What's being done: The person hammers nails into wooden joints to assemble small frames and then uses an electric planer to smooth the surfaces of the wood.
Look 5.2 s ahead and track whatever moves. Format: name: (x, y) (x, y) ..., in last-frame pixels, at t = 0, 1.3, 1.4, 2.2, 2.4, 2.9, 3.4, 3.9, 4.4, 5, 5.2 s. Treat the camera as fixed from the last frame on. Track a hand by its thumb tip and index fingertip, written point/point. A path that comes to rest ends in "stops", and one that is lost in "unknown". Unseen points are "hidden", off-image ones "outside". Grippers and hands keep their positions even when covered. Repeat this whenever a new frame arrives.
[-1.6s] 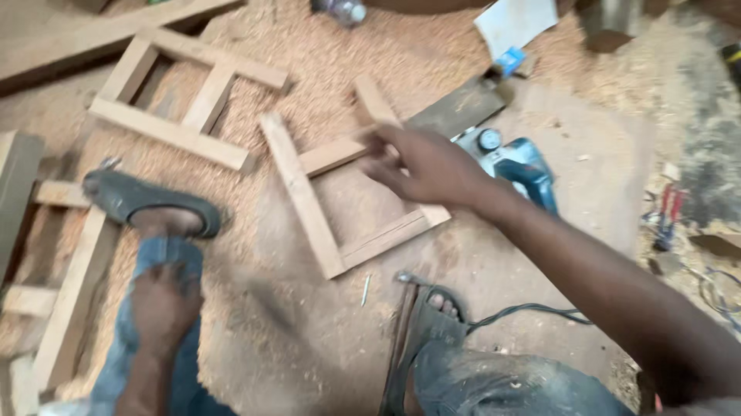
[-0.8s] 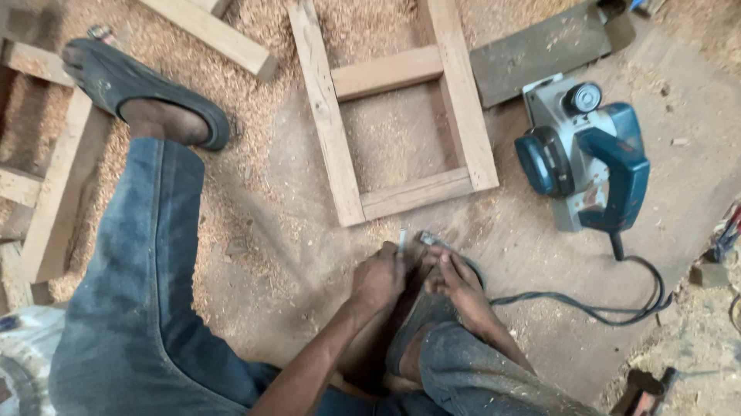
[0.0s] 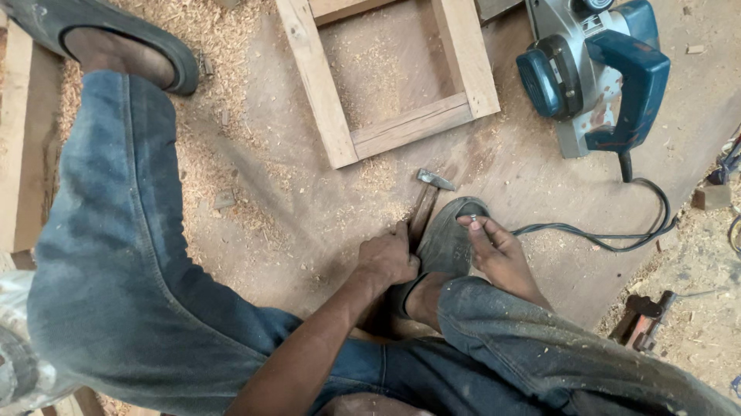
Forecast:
wooden-handled hammer: (421, 215) (357, 207) (336, 197) (353, 194) (358, 197) (341, 190) (357, 197) (319, 194) (325, 196) (342, 193) (352, 202)
steel nail: (472, 218) (462, 166) (426, 165) (384, 136) (384, 136) (383, 137) (387, 140) (377, 140) (376, 125) (399, 98) (402, 98)
left hand: (414, 254)/(398, 232) (363, 240)/(348, 237) (349, 230)/(335, 236) (348, 250)/(333, 242) (348, 251)/(332, 242) (338, 246)/(323, 243) (351, 253)/(335, 248) (331, 250)/(314, 246) (336, 253)/(322, 250) (342, 251)/(329, 251) (347, 259)/(331, 254)
right hand: (472, 227)/(457, 227) (448, 185)/(438, 187) (418, 187)/(410, 195) (390, 184)/(395, 186) (392, 186)/(396, 186) (400, 196)/(396, 186) (396, 190)/(402, 190) (394, 188)/(400, 187) (401, 177)/(394, 166) (386, 179)/(381, 166) (388, 177)/(385, 164)

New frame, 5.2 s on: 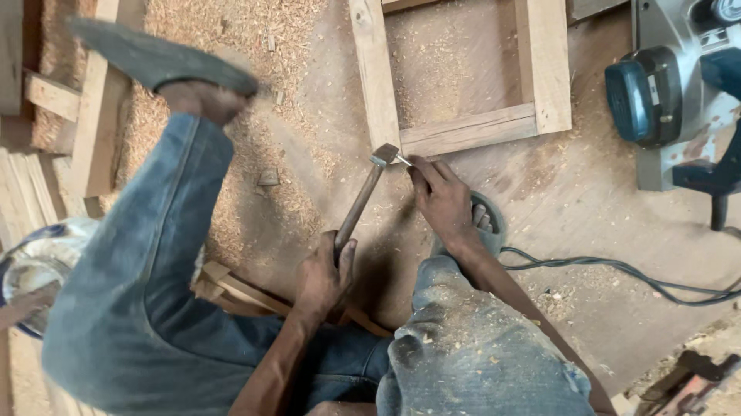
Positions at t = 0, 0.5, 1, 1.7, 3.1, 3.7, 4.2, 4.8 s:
wooden-handled hammer: (359, 206) (363, 201) (366, 212) (353, 197) (338, 202) (348, 325) (369, 249) (302, 186)
steel nail: (405, 161) (408, 160) (408, 160) (408, 158) (405, 169) (404, 158) (409, 179) (415, 173)
left hand: (351, 245)/(338, 235) (352, 241)/(336, 230) (353, 248)/(337, 230) (342, 243)/(331, 231) (335, 245)/(322, 239) (340, 266)/(335, 254) (359, 256)/(343, 249) (307, 229)/(300, 232)
right hand: (411, 172)/(411, 157) (411, 172)/(418, 170) (411, 178)/(416, 175) (417, 182)/(418, 176) (412, 180)/(416, 179) (413, 183)/(413, 179) (420, 184)/(424, 183) (417, 183)/(415, 182)

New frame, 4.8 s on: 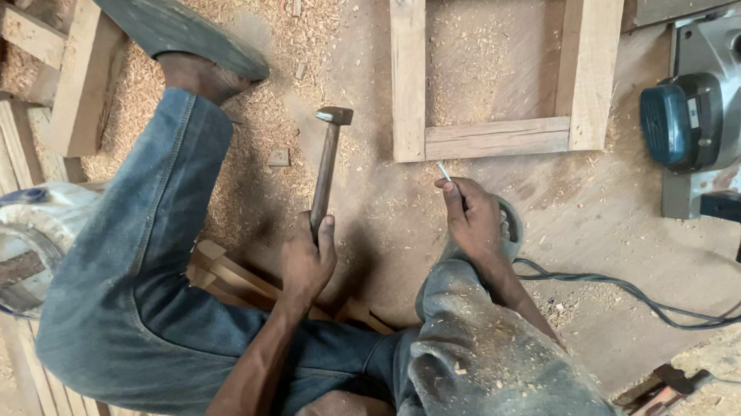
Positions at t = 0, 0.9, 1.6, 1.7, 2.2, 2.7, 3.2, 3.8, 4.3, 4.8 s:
wooden-handled hammer: (325, 173) (343, 179) (362, 183) (363, 181) (362, 177) (366, 179) (375, 180) (361, 162) (372, 167) (369, 172)
steel nail: (445, 173) (431, 136) (421, 124) (418, 131) (411, 150) (403, 145) (411, 147) (410, 144) (414, 141) (416, 149)
left hand: (328, 219)/(317, 220) (340, 219)/(330, 216) (352, 226)/(340, 217) (352, 224)/(340, 216) (351, 220)/(341, 212) (353, 220)/(342, 200) (355, 226)/(345, 190) (346, 215)/(333, 180) (353, 223)/(345, 186) (346, 230)/(332, 194)
right hand: (446, 184)/(443, 182) (430, 146)/(433, 130) (423, 135)/(427, 121) (423, 143)/(427, 133) (410, 164)/(413, 152) (411, 163)/(410, 149) (412, 158)/(417, 149) (414, 157)/(416, 148) (415, 161)/(418, 156) (418, 165)/(420, 158)

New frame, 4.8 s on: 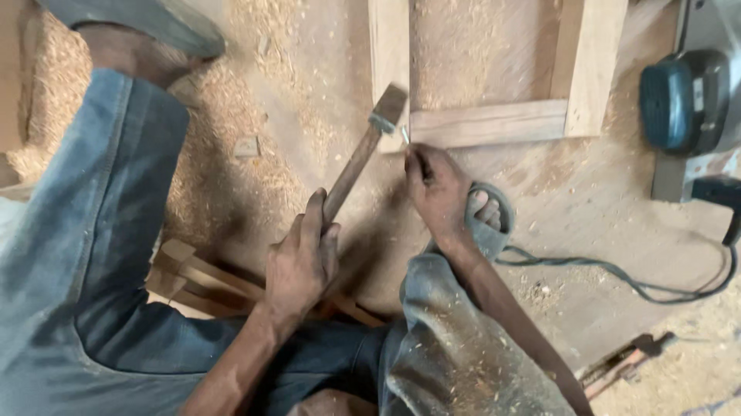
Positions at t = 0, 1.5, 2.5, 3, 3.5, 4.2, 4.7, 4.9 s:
wooden-handled hammer: (355, 165) (328, 158) (360, 162) (364, 188) (376, 218) (305, 151) (308, 154) (329, 167)
steel nail: (406, 136) (455, 103) (420, 112) (405, 116) (405, 119) (431, 99) (434, 168) (382, 189)
left hand: (333, 229)/(316, 191) (318, 212)/(303, 185) (339, 223)/(321, 178) (329, 240)/(312, 200) (332, 243)/(322, 202) (302, 222)/(278, 187) (318, 201)/(296, 168) (350, 211)/(342, 179)
right hand: (409, 154)/(410, 146) (423, 98)/(413, 91) (405, 109)/(401, 99) (406, 119)/(396, 111) (404, 128)/(397, 117) (418, 111)/(410, 100) (424, 158)/(412, 157) (382, 187)/(378, 174)

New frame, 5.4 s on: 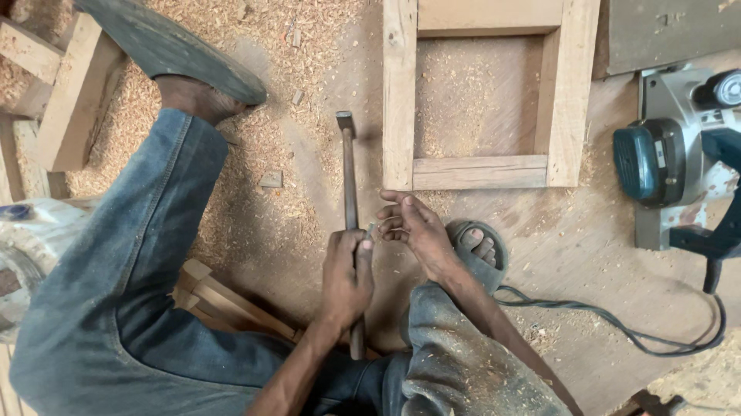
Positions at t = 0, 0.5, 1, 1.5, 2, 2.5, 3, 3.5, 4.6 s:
wooden-handled hammer: (350, 202) (540, 160) (458, 226) (471, 222) (513, 232) (559, 284) (501, 219) (465, 224) (497, 237)
steel nail: (370, 232) (386, 185) (390, 163) (395, 159) (395, 159) (394, 160) (374, 151) (379, 168) (428, 164)
wooden frame with two crossbars: (485, 81) (485, 81) (485, 81) (485, 81) (485, 81) (485, 81) (485, 81) (485, 81) (461, 60)
left hand: (368, 242)/(369, 235) (379, 190)/(379, 188) (382, 165)/(378, 172) (385, 162)/(381, 171) (383, 160)/(382, 165) (381, 163)/(381, 165) (361, 158)/(366, 164) (369, 170)/(370, 171) (404, 172)/(413, 164)
right hand: (398, 202)/(378, 195) (595, 141)/(554, 126) (458, 267)/(460, 254) (478, 253)/(485, 249) (479, 240)/(486, 252) (500, 249)/(509, 248) (500, 247)/(506, 248) (466, 250)/(471, 250) (494, 259)/(492, 261)

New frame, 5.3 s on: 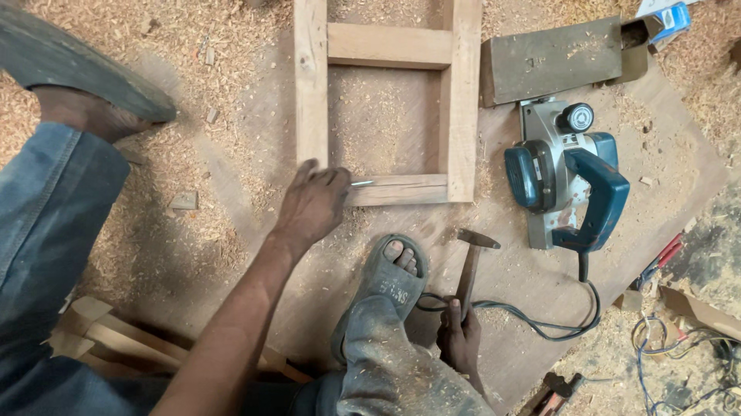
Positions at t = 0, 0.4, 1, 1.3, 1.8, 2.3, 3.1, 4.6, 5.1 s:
wooden-handled hammer: (467, 283) (458, 299) (447, 357) stops
steel nail: (360, 184) (256, 174) (212, 213) (212, 213) (212, 213) (212, 213) (212, 213) (212, 213) hidden
wooden frame with two crossbars: (387, 87) (358, 100) (369, 99) (368, 102) (388, 88) (383, 106) (384, 109) (377, 102) (380, 103)
blue electric planer: (565, 177) (565, 177) (565, 177) (565, 177) (568, 161) (535, 287) (495, 274) (485, 51) (489, 278)
left hand: (338, 191)/(346, 181) (253, 188)/(252, 188) (339, 200)/(329, 172) (353, 222)/(342, 187) (376, 139)/(375, 132) (362, 96)/(363, 51) (382, 101)/(369, 66) (351, 109)/(362, 65) (348, 105)/(364, 63)
right hand: (455, 301)/(444, 302) (446, 324)/(453, 316) (527, 332)/(529, 325) (623, 234)/(646, 227) (580, 178)/(580, 184) (565, 327)/(561, 326) (516, 323)/(522, 311) (497, 68)/(495, 78) (510, 320)/(522, 315)

